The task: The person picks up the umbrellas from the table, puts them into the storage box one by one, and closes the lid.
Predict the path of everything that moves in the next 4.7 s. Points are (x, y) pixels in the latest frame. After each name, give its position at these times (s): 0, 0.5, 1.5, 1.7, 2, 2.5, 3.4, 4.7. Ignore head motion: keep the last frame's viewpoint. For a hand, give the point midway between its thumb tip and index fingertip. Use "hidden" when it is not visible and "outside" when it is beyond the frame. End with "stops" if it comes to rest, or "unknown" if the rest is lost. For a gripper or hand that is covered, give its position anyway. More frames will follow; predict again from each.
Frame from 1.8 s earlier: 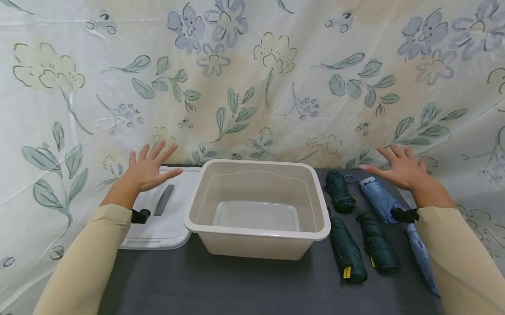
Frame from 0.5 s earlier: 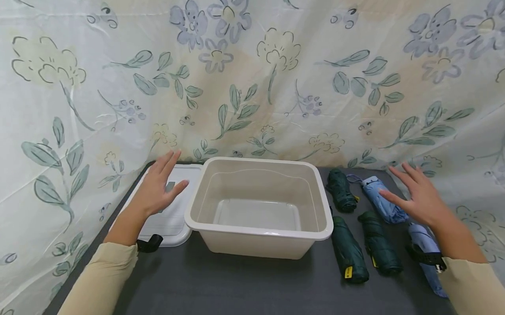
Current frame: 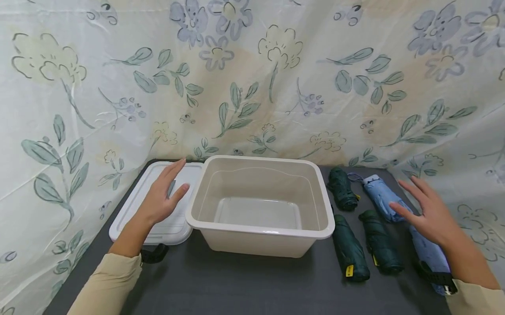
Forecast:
light blue folded umbrella: (432, 258) (432, 258) (432, 258) (432, 258) (432, 258) (432, 258) (432, 261) (424, 249)
left hand: (188, 174) (193, 181) (199, 176) stops
right hand: (401, 194) (416, 216) (428, 237) (427, 239) (429, 243) (423, 239) (420, 253) (416, 235)

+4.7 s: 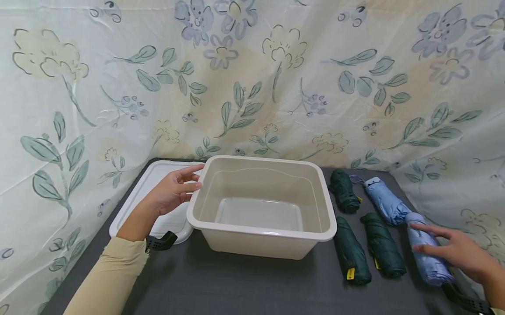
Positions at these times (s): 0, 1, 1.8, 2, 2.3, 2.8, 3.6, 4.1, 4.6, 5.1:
light blue folded umbrella: (427, 249) (413, 230) (391, 214) (388, 210) (384, 206) (376, 197) (360, 187) (343, 184) (325, 184) (302, 180)
right hand: (418, 235) (402, 215) (384, 205) (380, 201) (377, 197) (371, 187) (356, 177) (339, 173) (319, 171) (298, 167)

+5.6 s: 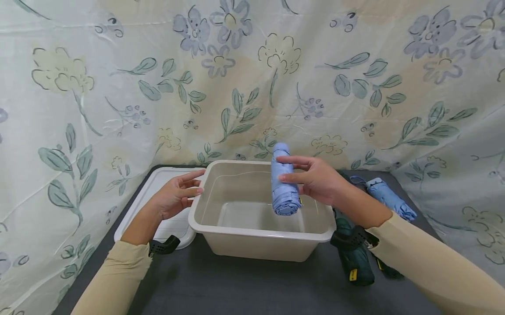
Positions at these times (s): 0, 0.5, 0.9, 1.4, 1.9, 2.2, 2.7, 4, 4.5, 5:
light blue folded umbrella: (284, 180) (270, 181) (262, 185) (252, 194) (248, 199) (244, 205) (238, 211) (225, 217) stops
right hand: (281, 168) (265, 170) (255, 175) (245, 183) (240, 191) (235, 198) (229, 207) (227, 204) (230, 200) (233, 190)

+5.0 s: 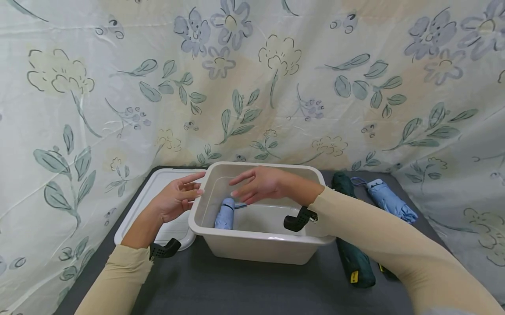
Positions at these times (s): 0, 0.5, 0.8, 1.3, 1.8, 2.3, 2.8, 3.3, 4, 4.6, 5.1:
right hand: (233, 190) (243, 185) (254, 180) (281, 177) (309, 182) (341, 185) (358, 197) (369, 211) (379, 230) (381, 237) (379, 241)

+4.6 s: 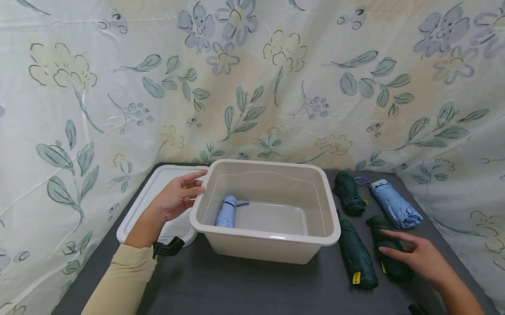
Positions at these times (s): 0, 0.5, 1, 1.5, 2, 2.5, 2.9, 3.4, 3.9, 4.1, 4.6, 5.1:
dark green folded umbrella: (390, 249) (390, 249) (390, 249) (390, 249) (390, 249) (390, 249) (390, 249) (389, 248) (385, 243) (382, 239) (377, 228) (372, 215)
right hand: (385, 238) (383, 242) (381, 243) (380, 244) (380, 244) (380, 244) (380, 243) (382, 244) (381, 238) (380, 234) (374, 224) (370, 208)

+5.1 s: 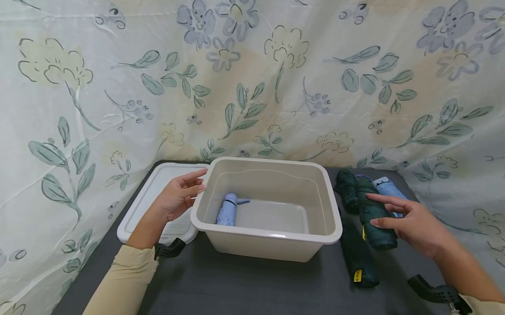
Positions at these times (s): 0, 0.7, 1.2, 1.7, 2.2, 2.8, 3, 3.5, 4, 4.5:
dark green folded umbrella: (375, 214) (360, 199) (334, 193) (310, 190) (289, 191) (274, 189) (269, 191) (258, 198) (253, 208) (250, 215)
right hand: (373, 206) (358, 190) (331, 185) (308, 182) (285, 181) (268, 180) (263, 182) (252, 191) (245, 204) (241, 211)

